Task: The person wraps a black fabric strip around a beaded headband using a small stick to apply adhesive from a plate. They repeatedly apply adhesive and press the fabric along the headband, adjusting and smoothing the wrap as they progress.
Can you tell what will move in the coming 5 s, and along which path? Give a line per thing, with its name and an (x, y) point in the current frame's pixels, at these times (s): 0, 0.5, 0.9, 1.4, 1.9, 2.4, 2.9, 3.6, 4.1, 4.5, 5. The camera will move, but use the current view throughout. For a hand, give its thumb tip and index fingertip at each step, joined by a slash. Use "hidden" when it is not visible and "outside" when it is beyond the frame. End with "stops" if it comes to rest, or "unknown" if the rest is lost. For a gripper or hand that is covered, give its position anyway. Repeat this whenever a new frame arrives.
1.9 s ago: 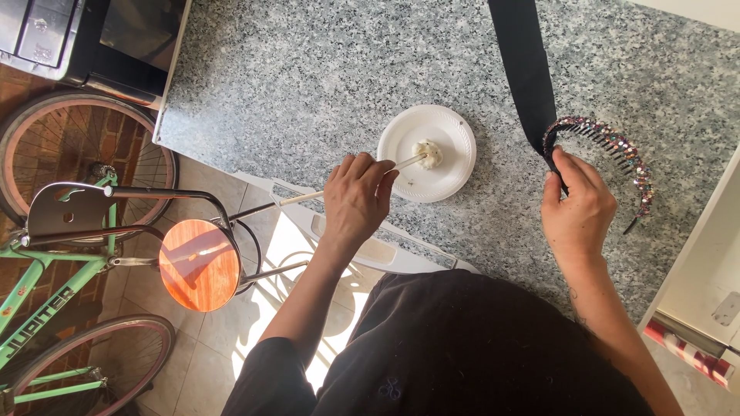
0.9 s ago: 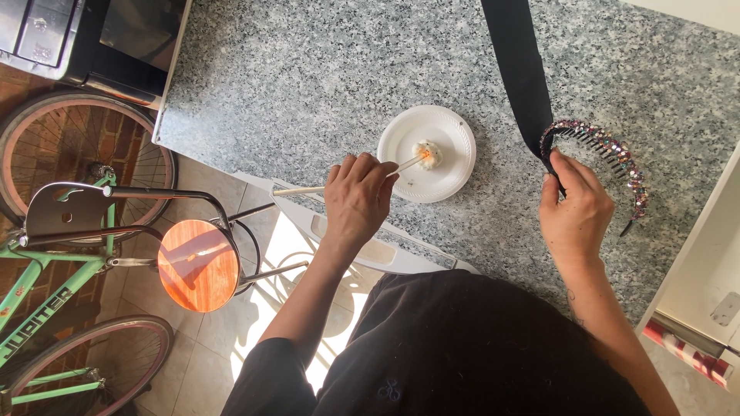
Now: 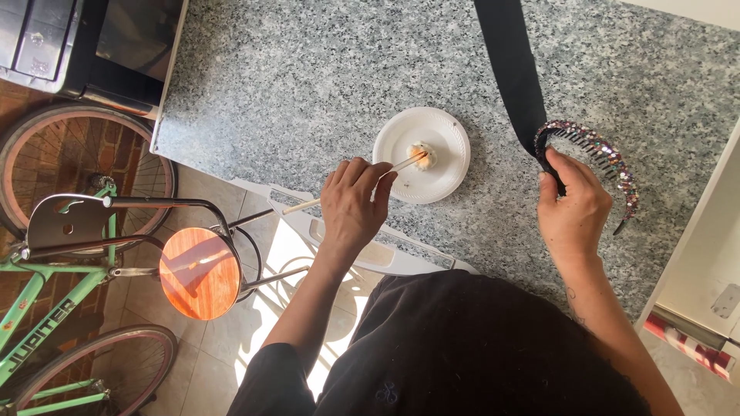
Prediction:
beaded headband with black fabric strip: (549, 127) (550, 126) (554, 125) (552, 125) (539, 133) (522, 143) (507, 157) (525, 161) (541, 156) (532, 158) (521, 161)
thin translucent glue stick: (353, 188) (445, 183) (454, 183) (455, 186) (437, 199) (415, 210) (394, 221) (452, 244) (441, 241) (426, 233) (334, 199)
left hand: (393, 171)/(389, 168) (487, 173)/(484, 167) (490, 172)/(488, 167) (496, 171)/(490, 167) (481, 177)/(477, 172) (456, 188)/(456, 184) (438, 201)/(438, 197) (493, 229)/(491, 228) (481, 214)/(478, 211) (465, 207)/(467, 204) (352, 166)/(352, 160)
right hand: (548, 173)/(551, 149) (550, 171)/(558, 150) (552, 170)/(558, 150) (553, 170)/(558, 150) (543, 178)/(548, 159) (528, 190)/(531, 172) (512, 205)/(514, 189) (535, 209)/(537, 194) (551, 210)/(553, 195) (543, 215)/(543, 197) (529, 215)/(527, 195)

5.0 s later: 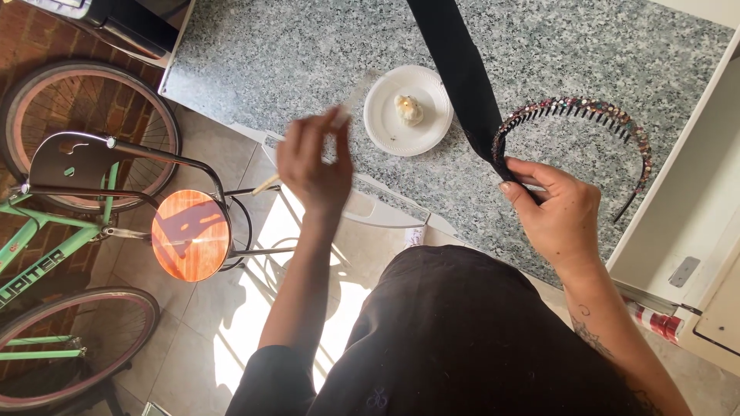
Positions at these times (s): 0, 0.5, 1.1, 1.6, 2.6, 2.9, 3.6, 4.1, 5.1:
beaded headband with black fabric strip: (506, 127) (503, 125) (502, 142) (506, 136) (510, 123) (506, 122) (505, 119) (500, 120) (498, 123)
thin translucent glue stick: (317, 141) (296, 110) stops
left hand: (339, 114)/(339, 108) (309, 86)/(300, 73) (470, 181)/(483, 173) (475, 184)/(477, 178) (478, 170)/(497, 164) (465, 165)/(491, 169) (472, 177)/(473, 174) (488, 168)/(487, 173) (490, 169)/(484, 176)
right hand: (510, 182)/(510, 162) (503, 178)/(507, 157) (499, 202)/(501, 178) (499, 201)/(507, 177) (508, 187)/(512, 168) (507, 186)/(509, 169) (511, 183)/(510, 165) (513, 174)/(507, 160) (515, 173)/(506, 158)

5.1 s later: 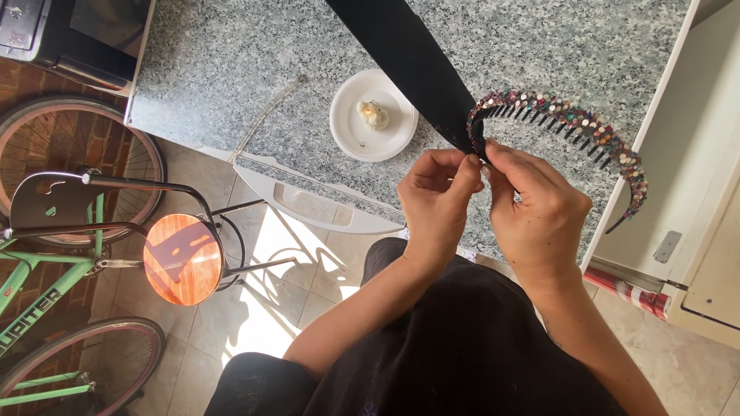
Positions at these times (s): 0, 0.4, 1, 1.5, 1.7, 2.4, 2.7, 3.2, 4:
beaded headband with black fabric strip: (478, 111) (482, 112) (480, 116) (476, 118) (476, 114) (463, 100) (457, 110) (458, 120) (457, 126)
left hand: (476, 158)/(470, 166) (439, 147)/(456, 136) (458, 153)/(475, 145) (460, 151)/(464, 134) (458, 152)/(462, 138) (456, 147)/(448, 136) (459, 157)/(449, 144) (451, 174)/(449, 152) (453, 166)/(445, 154)
right hand: (501, 159)/(490, 145) (484, 168)/(488, 149) (481, 172)/(485, 151) (478, 163)/(474, 158) (477, 162)/(476, 157) (470, 160)/(461, 154) (471, 171)/(464, 164) (474, 174)/(467, 162) (468, 181)/(465, 172)

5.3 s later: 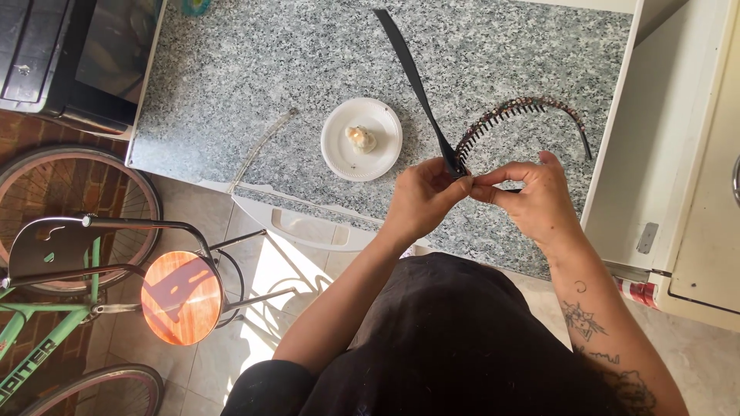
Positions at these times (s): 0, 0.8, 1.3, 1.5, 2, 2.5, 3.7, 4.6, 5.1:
beaded headband with black fabric strip: (462, 146) (479, 135) (504, 140) (502, 142) (502, 151) (488, 158) (499, 157) (496, 163) (504, 168)
left hand: (475, 184)/(464, 186) (504, 172)/(499, 180) (515, 180)/(511, 179) (509, 181)/(512, 172) (505, 189)/(506, 173) (490, 186)/(490, 176) (498, 186)/(489, 181) (500, 194)/(485, 183) (497, 194)/(493, 181)
right hand: (469, 188)/(477, 185) (497, 179)/(505, 180) (507, 180)/(519, 184) (513, 177)/(518, 184) (501, 181)/(514, 190) (493, 188)/(497, 178) (493, 189)/(503, 184) (490, 190)/(502, 187) (499, 198)/(508, 188)

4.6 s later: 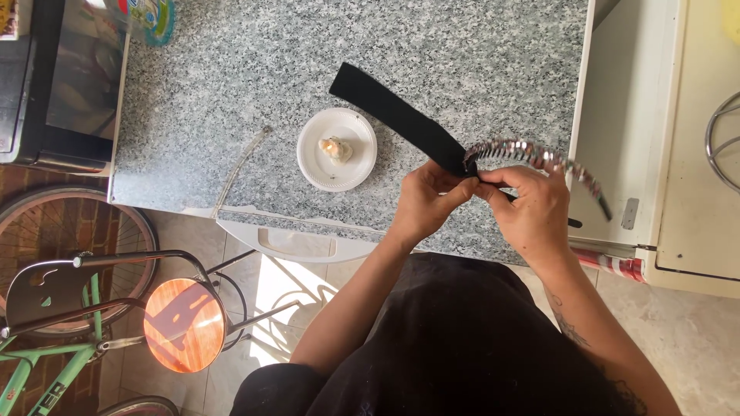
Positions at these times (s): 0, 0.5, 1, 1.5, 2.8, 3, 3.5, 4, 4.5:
beaded headband with black fabric strip: (473, 155) (482, 158) (491, 150) (491, 146) (478, 123) (477, 128) (484, 134) (493, 146) (479, 156)
left hand: (480, 185)/(465, 176) (478, 185)/(473, 172) (475, 169)/(472, 154) (480, 172)/(472, 158) (482, 165)/(480, 157) (487, 170)/(484, 162) (500, 175)/(496, 165) (499, 188)/(492, 167) (489, 203)/(481, 184)
right hand: (471, 182)/(482, 178) (481, 188)/(488, 178) (479, 189)/(486, 172) (475, 192)/(479, 181) (499, 194)/(503, 176) (501, 195)/(508, 178) (502, 200)/(515, 171) (513, 191)/(517, 169) (508, 189)/(502, 171)

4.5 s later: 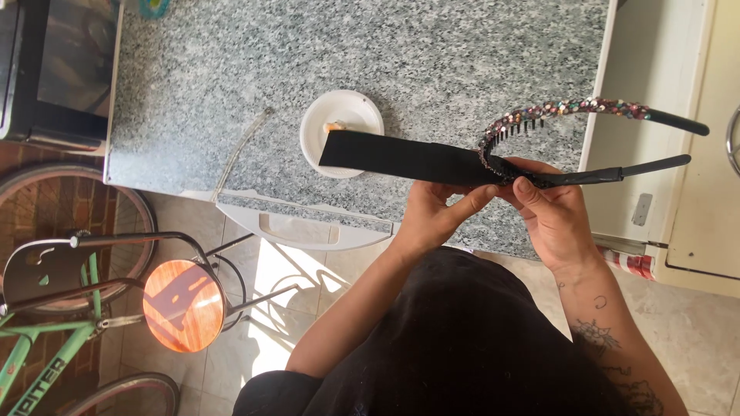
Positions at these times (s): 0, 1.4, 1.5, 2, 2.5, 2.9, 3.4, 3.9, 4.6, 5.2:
beaded headband with black fabric strip: (487, 143) (386, 182) (381, 184) (359, 178) (362, 167) (369, 161) (381, 159) (384, 159) (387, 158) (374, 161)
thin translucent glue stick: (237, 151) hidden hidden (206, 159) (214, 163) (225, 168) (236, 182) (247, 189) (254, 186) (256, 190)
left hand: (496, 193)/(488, 173) (192, 129)/(197, 136) (163, 138)/(167, 143) (259, 144)/(262, 143) (268, 147)/(265, 148) (276, 152)/(275, 157) (278, 157)/(278, 169) (286, 165)/(285, 164) stops
right hand: (516, 178)/(510, 160) (411, 184)/(412, 160) (410, 182)/(411, 155) (407, 170)/(405, 148) (417, 160)/(414, 146) (426, 155)/(420, 144) (432, 152)/(421, 141) (433, 152)/(428, 126) (434, 150)/(433, 123) (429, 148)/(427, 132)

